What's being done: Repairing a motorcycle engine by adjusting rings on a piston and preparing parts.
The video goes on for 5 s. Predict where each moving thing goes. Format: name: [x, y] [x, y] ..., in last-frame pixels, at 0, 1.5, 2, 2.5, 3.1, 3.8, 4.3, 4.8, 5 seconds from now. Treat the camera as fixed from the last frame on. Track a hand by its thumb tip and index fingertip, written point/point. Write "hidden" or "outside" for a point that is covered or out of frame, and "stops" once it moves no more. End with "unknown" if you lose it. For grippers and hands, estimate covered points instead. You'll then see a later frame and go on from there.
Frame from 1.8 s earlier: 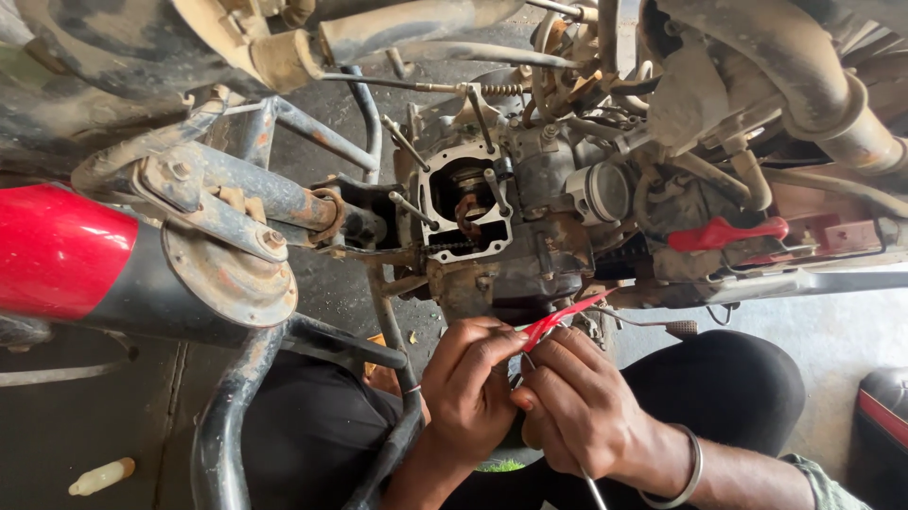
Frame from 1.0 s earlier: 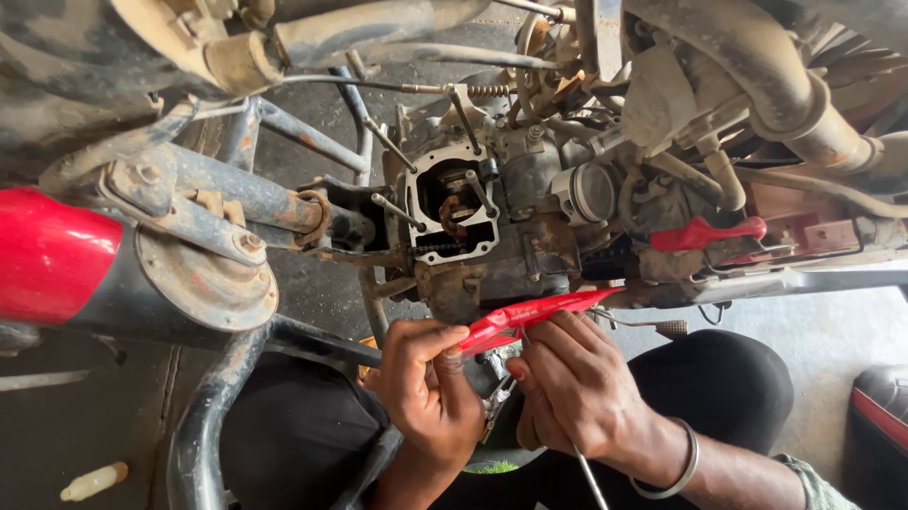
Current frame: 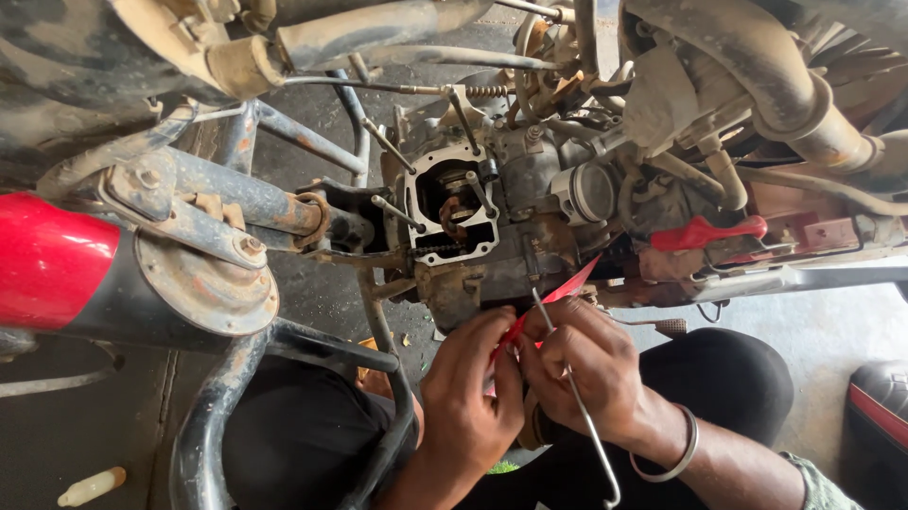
red and clear plastic parts packet: [528, 324] [520, 329] [523, 325] [526, 328] [529, 332] [531, 359] [412, 389] [431, 323] [444, 318]
thin hooked metal rod: [576, 395] [561, 383] [546, 386] [546, 398] [545, 399] [591, 443] [573, 482] [534, 379] [545, 362]
left hand: [506, 345]/[502, 315] [503, 340]/[495, 330] [512, 350]/[505, 333] [511, 356]/[504, 351] [514, 358]/[506, 363] [523, 461]/[524, 362] [476, 470]/[481, 360] [459, 353]/[431, 323] [448, 351]/[418, 328]
right hand: [521, 342]/[559, 361] [523, 349]/[546, 351] [527, 351]/[535, 337] [529, 382]/[533, 361] [528, 354]/[554, 332] [531, 421]/[577, 446] [514, 435]/[550, 478] [468, 333]/[517, 358] [497, 299]/[520, 322]

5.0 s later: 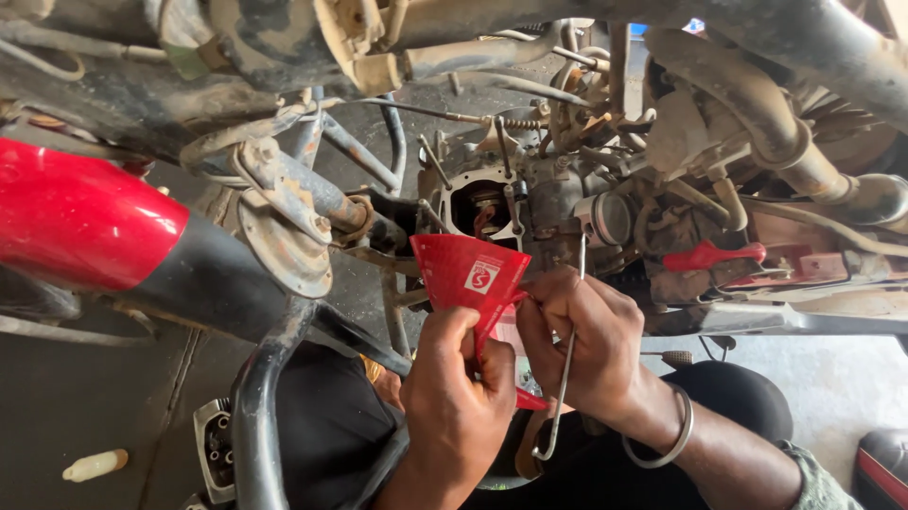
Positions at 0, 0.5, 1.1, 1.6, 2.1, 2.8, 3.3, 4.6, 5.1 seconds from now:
red and clear plastic parts packet: [485, 303] [479, 309] [483, 326] [488, 340] [466, 363] [495, 385] [485, 377] [484, 374] [505, 388]
thin hooked metal rod: [569, 350] [551, 376] [574, 336] [599, 371] [506, 449] [622, 430] [626, 415] hidden hidden
left hand: [487, 331]/[468, 305] [507, 350]/[477, 286] [472, 344]/[451, 295] [471, 352]/[454, 302] [438, 354]/[403, 306] [537, 452]/[514, 400] [512, 426]/[493, 419] [524, 469]/[489, 450] [514, 489]/[491, 455]
right hand: [529, 295]/[550, 313] [512, 371]/[533, 357] [521, 289]/[549, 304] [534, 312]/[563, 334] [526, 499]/[519, 473] [544, 436]/[597, 410] [548, 426]/[611, 405] unknown

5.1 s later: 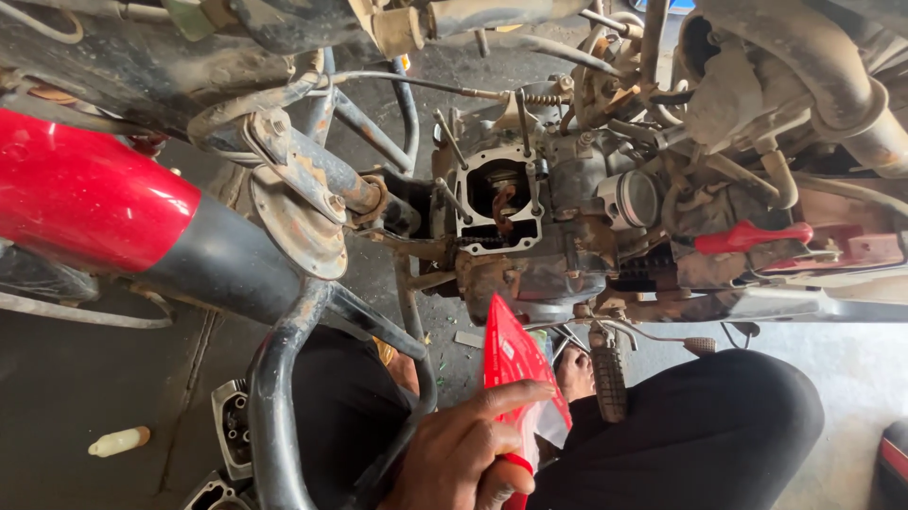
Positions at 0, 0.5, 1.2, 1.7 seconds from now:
red and clear plastic parts packet: [519, 380] [531, 367] [522, 404] [509, 404]
left hand: [530, 485]/[505, 448] [543, 486]/[532, 457] [548, 505]/[522, 462] [553, 502]/[526, 457]

